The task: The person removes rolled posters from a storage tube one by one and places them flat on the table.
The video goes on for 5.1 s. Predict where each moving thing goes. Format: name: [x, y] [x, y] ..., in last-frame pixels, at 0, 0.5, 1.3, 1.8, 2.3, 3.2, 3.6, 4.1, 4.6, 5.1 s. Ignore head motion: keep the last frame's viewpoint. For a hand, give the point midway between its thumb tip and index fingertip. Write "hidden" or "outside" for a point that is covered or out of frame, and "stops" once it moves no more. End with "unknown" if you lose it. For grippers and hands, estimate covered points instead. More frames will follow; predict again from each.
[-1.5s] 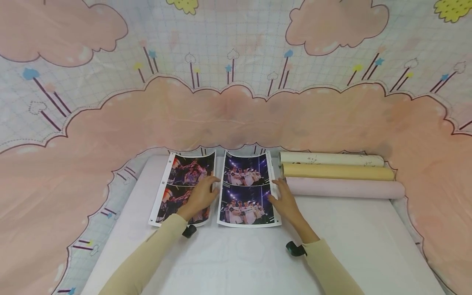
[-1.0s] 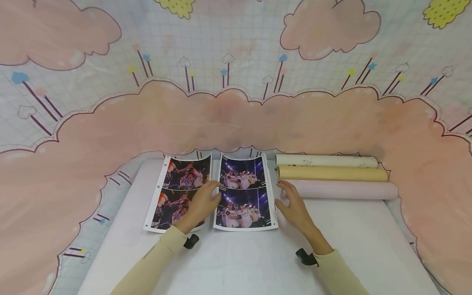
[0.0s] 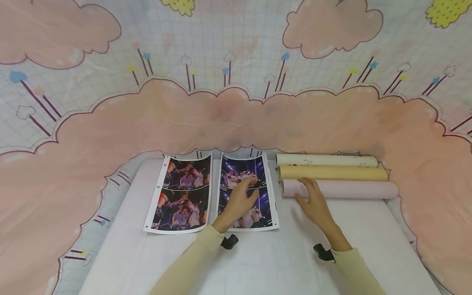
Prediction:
cream floral tube: [327, 161] [327, 161] [327, 161] [327, 161] [327, 161] [328, 160] [330, 158] [333, 159] [333, 159] [338, 154]
left hand: [252, 184] [261, 174] [267, 164] [269, 160] [272, 159] [275, 158] [279, 152] [283, 150] [283, 154] [284, 155]
right hand: [292, 186] [299, 178] [301, 170] [301, 165] [301, 163] [302, 166] [307, 160] [311, 157] stops

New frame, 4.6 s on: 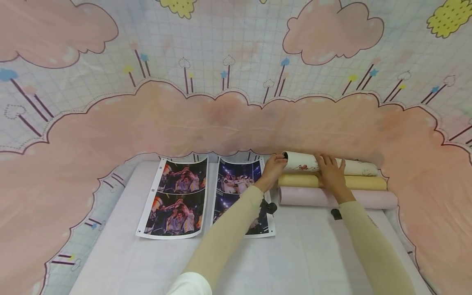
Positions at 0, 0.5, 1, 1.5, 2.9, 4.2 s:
cream floral tube: [332, 165] [336, 160] [335, 166] [335, 179] [333, 211] [324, 218]
left hand: [281, 158] [282, 160] [280, 167] [276, 181] [269, 203] [258, 208]
right hand: [309, 164] [311, 162] [310, 168] [308, 180] [303, 208] [286, 213]

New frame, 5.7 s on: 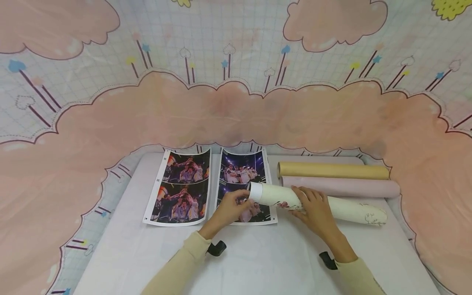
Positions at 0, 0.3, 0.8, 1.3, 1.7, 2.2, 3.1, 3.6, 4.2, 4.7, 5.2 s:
cream floral tube: [324, 205] [323, 205] [319, 206] [319, 206] [319, 207] [322, 206] [328, 207] [330, 207] [334, 208] [337, 209] [339, 209]
World Champions poster: [255, 193] [254, 191] [248, 192] [248, 192] [245, 191] [243, 189] [237, 189] [235, 189] [234, 189] [232, 190] [229, 190]
left hand: [249, 198] [249, 200] [243, 197] [243, 199] [235, 196] [229, 193] [211, 188] [206, 188] [201, 186] [194, 187] [184, 188]
right hand: [286, 200] [285, 200] [282, 201] [282, 201] [284, 201] [286, 200] [291, 201] [293, 202] [297, 203] [299, 203] [302, 203]

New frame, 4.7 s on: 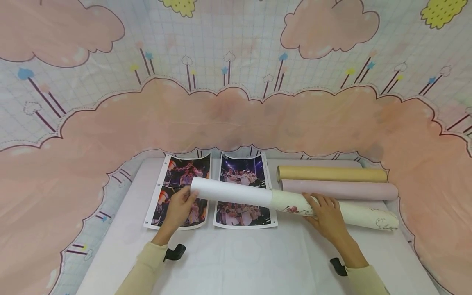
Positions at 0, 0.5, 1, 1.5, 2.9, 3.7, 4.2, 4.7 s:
cream floral tube: [336, 211] [338, 211] [342, 211] [344, 208] [339, 188] stops
World Champions poster: [232, 193] [229, 193] [221, 194] [217, 190] [222, 184] [222, 182] [230, 185] [251, 193]
left hand: [194, 191] [185, 191] [172, 193] [169, 192] [174, 186] [176, 187] [183, 189] [204, 189]
right hand: [298, 206] [301, 205] [305, 206] [311, 208] [307, 187] [308, 187] [305, 181] [283, 186]

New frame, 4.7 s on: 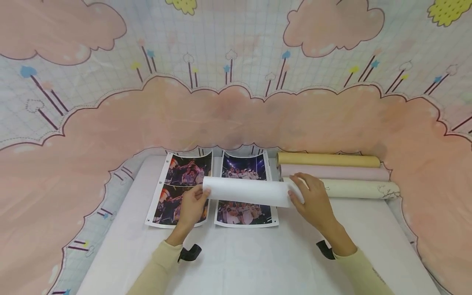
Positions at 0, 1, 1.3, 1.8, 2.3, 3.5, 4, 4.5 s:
World Champions poster: [252, 192] [271, 194] [269, 197] [266, 202] [260, 206] [257, 191] [255, 193] [256, 198]
left hand: [205, 188] [220, 187] [213, 187] [213, 186] [213, 188] [221, 189] [219, 188] [226, 193]
right hand: [284, 185] [283, 197] [289, 191] [292, 194] [288, 198] [283, 198] [281, 198] [278, 200]

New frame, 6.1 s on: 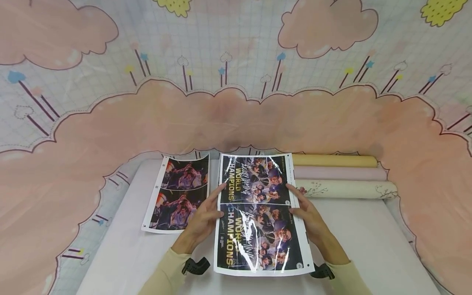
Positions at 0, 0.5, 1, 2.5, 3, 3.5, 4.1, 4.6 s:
World Champions poster: [257, 205] [259, 205] [258, 210] [245, 193] [233, 179] [230, 178] [236, 181] [244, 183]
left hand: [220, 198] [220, 199] [219, 201] [209, 195] [197, 191] [198, 193] [206, 197] [206, 196]
right hand: [284, 196] [284, 197] [284, 200] [293, 191] [280, 202] [277, 203] [272, 202] [280, 201]

